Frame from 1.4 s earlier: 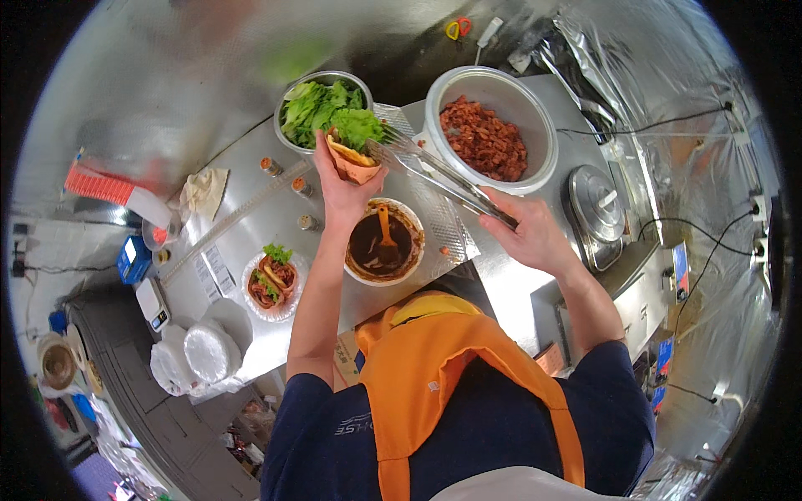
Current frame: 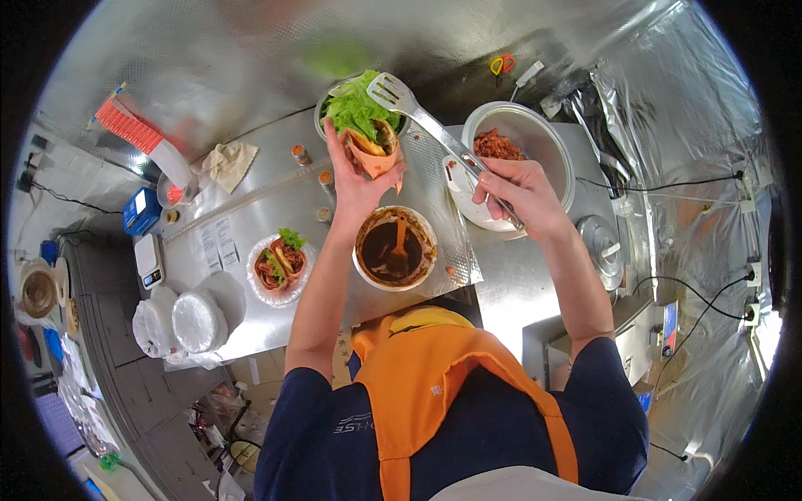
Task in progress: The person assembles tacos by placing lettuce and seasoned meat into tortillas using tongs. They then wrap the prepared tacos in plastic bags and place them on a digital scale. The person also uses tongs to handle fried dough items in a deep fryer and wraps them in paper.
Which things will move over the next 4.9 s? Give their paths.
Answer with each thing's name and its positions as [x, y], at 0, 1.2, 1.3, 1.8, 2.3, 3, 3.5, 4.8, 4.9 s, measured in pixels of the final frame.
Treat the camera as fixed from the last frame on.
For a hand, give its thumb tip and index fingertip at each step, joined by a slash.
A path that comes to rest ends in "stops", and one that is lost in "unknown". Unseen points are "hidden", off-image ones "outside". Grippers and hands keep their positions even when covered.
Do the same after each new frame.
filled bun in orange paper wrapper: [372, 145] [379, 150] [395, 156] [437, 151] [432, 161] [432, 168] [489, 148] [514, 153] [514, 150]
steel slotted tongs: [441, 135] [461, 165] [466, 174] [524, 184] [492, 165] [486, 164] [566, 170] [582, 179] [584, 185]
left hand: [401, 164]/[335, 119] [399, 175]/[350, 117] [411, 178]/[371, 114] [456, 175]/[417, 117] [457, 186]/[413, 132] [455, 194]/[405, 140] [499, 174]/[463, 107] [523, 173]/[517, 127] [523, 172]/[515, 127]
right hand: [484, 177]/[466, 168] [504, 221]/[493, 198] [513, 223]/[502, 198] [550, 229]/[541, 215] [521, 183]/[522, 179] [511, 180]/[520, 173] [593, 202]/[593, 206] [615, 218]/[616, 204] [618, 223]/[620, 209]

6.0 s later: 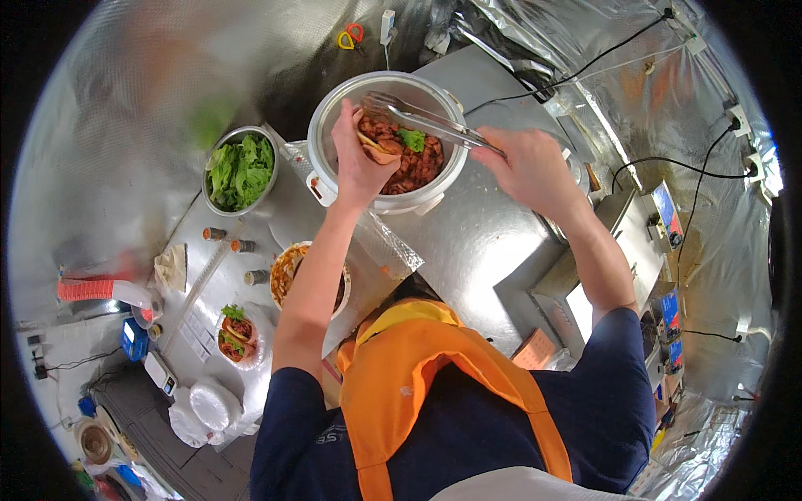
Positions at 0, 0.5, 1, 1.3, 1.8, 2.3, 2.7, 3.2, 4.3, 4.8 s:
filled bun in orange paper wrapper: [381, 140] [360, 131] [354, 133] [321, 160] [221, 364] [180, 425] [177, 394] [246, 389] [159, 367] [158, 370]
steel slotted tongs: [432, 123] [448, 130] [412, 136] [435, 118] [383, 165] [383, 165] [383, 165] [383, 165] [155, 387] [157, 376]
left hand: [396, 153]/[341, 103] [388, 144]/[321, 103] [385, 148]/[312, 114] [356, 171]/[268, 151] [246, 357]/[196, 357] [196, 415]/[169, 410] [197, 393]/[160, 385] [271, 409]/[227, 364] [169, 372]/[147, 358] [166, 378]/[138, 356]
right hand: [481, 152]/[492, 149] [497, 155]/[501, 171] [473, 161]/[471, 131] [467, 141]/[478, 109] [235, 390]/[218, 348] [195, 442]/[171, 414] [188, 395]/[181, 366] [368, 189]/[374, 186] [175, 397]/[169, 385] [174, 389]/[175, 376]

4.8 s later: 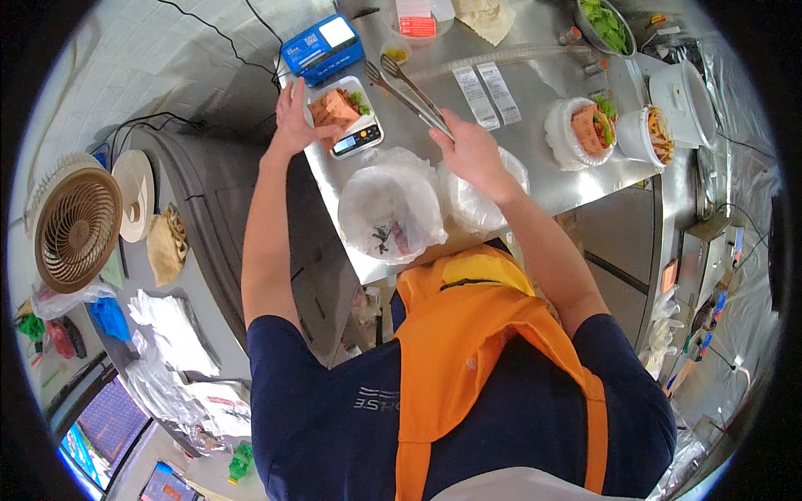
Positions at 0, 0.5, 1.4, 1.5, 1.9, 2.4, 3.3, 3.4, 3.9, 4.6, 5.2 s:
filled bun in orange paper wrapper: [336, 111] [337, 112] [396, 75] [447, 64] [609, 120] [565, 126] [560, 134] [566, 138] [606, 148] stops
steel slotted tongs: [411, 98] [403, 103] [473, 85] [531, 86] [733, 147] [711, 138] [712, 125] [714, 129] [710, 141] [710, 141] hidden
green-handled tongs: hidden hidden hidden hidden hidden hidden hidden hidden [714, 335] [698, 341] [699, 350]
wire fryer basket: hidden hidden hidden hidden hidden hidden hidden hidden [722, 320] [710, 340] [717, 342]
left hand: [337, 131]/[299, 78] [333, 121]/[301, 73] [423, 97]/[357, 41] [477, 92]/[408, 23] [622, 144]/[589, 80] [576, 138]/[543, 97] [559, 149]/[540, 107] [570, 160]/[543, 113] [664, 218]/[659, 215] [678, 328]/[673, 331] [682, 320]/[681, 317]
right hand: [434, 133]/[442, 116] [424, 131]/[429, 128] [517, 131]/[500, 129] [568, 142]/[547, 137] [730, 155]/[722, 151] [708, 155]/[702, 153] [709, 138]/[702, 137] [710, 135]/[704, 141] [710, 252]/[711, 248] [683, 332]/[679, 337] [679, 348]/[681, 349]

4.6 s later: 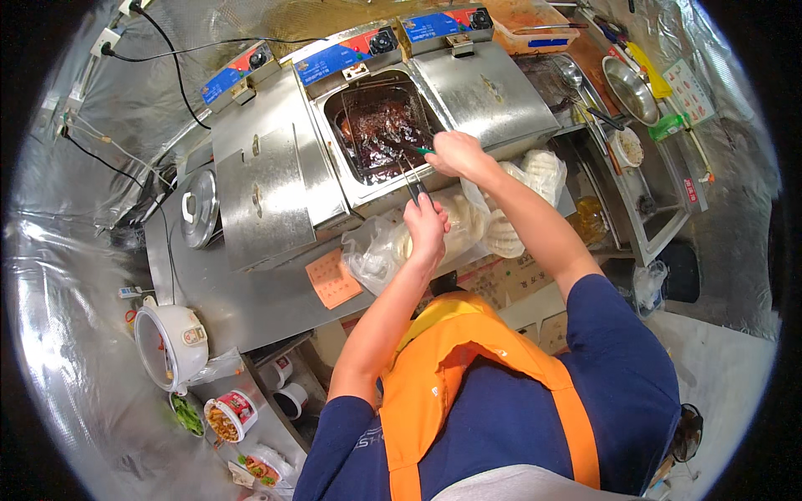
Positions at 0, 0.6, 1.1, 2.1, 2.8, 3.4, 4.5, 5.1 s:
green-handled tongs: [416, 149] [436, 134] [420, 126] [420, 149] [421, 98] [427, 85] hidden [300, 440]
wire fryer basket: [385, 129] [389, 64] [368, 59] [351, 72] [358, 106] [373, 88] hidden [266, 422]
golden fried bun: hidden [397, 106] [390, 119] [385, 124] [372, 73] [387, 81] hidden hidden
golden fried bun: hidden [358, 132] [358, 132] [398, 136] [391, 78] [404, 73] hidden hidden
left hand: [421, 192]/[430, 202] [400, 192]/[397, 190] [402, 176]/[399, 175] [392, 187]/[390, 185] [417, 169]/[420, 171] [403, 91]/[412, 89] [364, 330]/[383, 340] [300, 462]/[298, 461]
right hand: [429, 158]/[446, 155] [465, 156]/[468, 142] [440, 132]/[448, 142] [439, 164]/[446, 180] [450, 125]/[456, 127] [434, 99]/[438, 84] [312, 184]/[293, 152] [296, 440]/[301, 437]

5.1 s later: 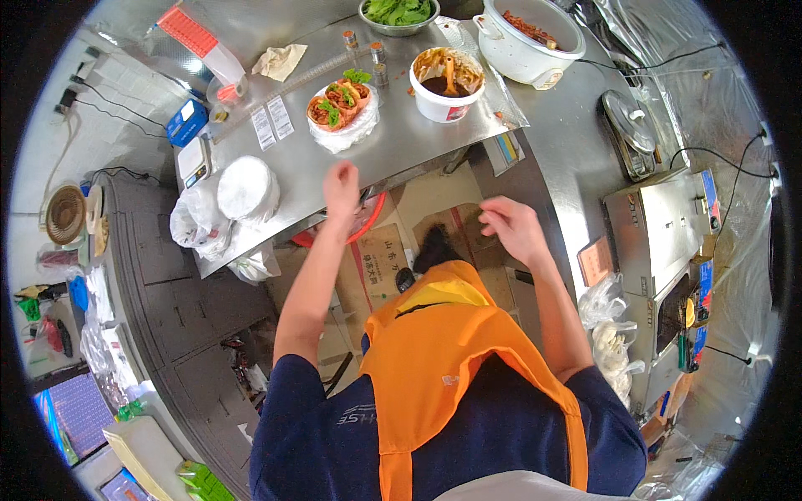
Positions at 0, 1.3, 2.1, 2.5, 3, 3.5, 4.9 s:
filled bun in orange paper wrapper: [326, 114] [296, 129] stops
grey-topped spice shaker: [380, 75] [343, 83] [331, 94] [309, 104] [297, 115] [362, 87] [379, 88]
clear plastic bag: [345, 116] [345, 116] [345, 116] [345, 116] [345, 116] [327, 132] [332, 135]
left hand: [358, 169]/[350, 163] [333, 161]/[301, 127] [336, 161]/[306, 129] [312, 172]/[298, 159] [296, 160]/[300, 157] [298, 129]/[305, 131] [313, 122]/[310, 120]
right hand: [488, 212]/[484, 216] [355, 91]/[332, 79] [338, 99]/[316, 86] [310, 114]/[290, 102] [307, 123]/[287, 114] [354, 100]/[360, 79] [374, 92]/[383, 94]

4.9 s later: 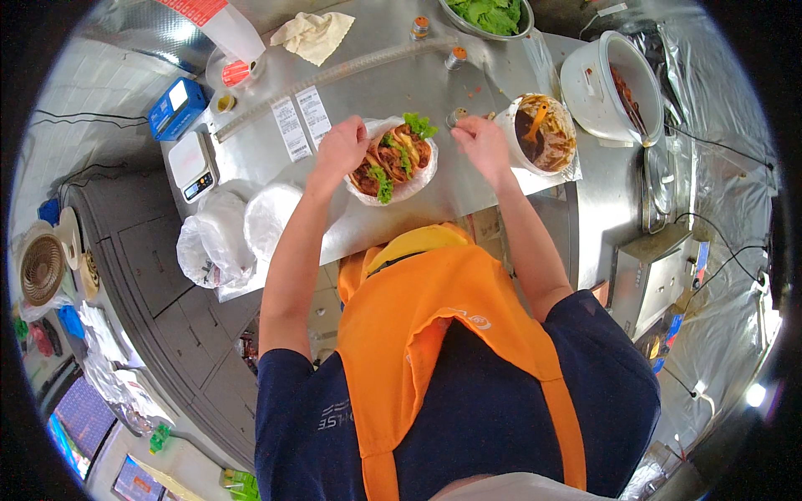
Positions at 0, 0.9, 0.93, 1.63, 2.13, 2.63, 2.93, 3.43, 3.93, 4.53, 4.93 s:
beige cloth: [312, 35] [308, 40] [319, 32] [325, 23] stops
left hand: [367, 139]/[360, 132] [335, 180]/[327, 170] [328, 187]/[321, 179] [346, 176]/[342, 173] [356, 159]/[352, 162] [356, 149]/[352, 156] [350, 156]/[349, 164] [349, 150]/[359, 152] [367, 152]/[363, 143] [382, 142]/[369, 114] [380, 126]/[372, 114]
right hand: [456, 124]/[462, 124] [316, 48]/[319, 41] [320, 50]/[322, 44] [450, 145]/[446, 143] [434, 139]/[435, 138] [434, 140]/[438, 136] [437, 141]/[444, 138] [432, 130]/[435, 118] [414, 124]/[414, 123] [381, 120]/[354, 111] [374, 123]/[367, 116]

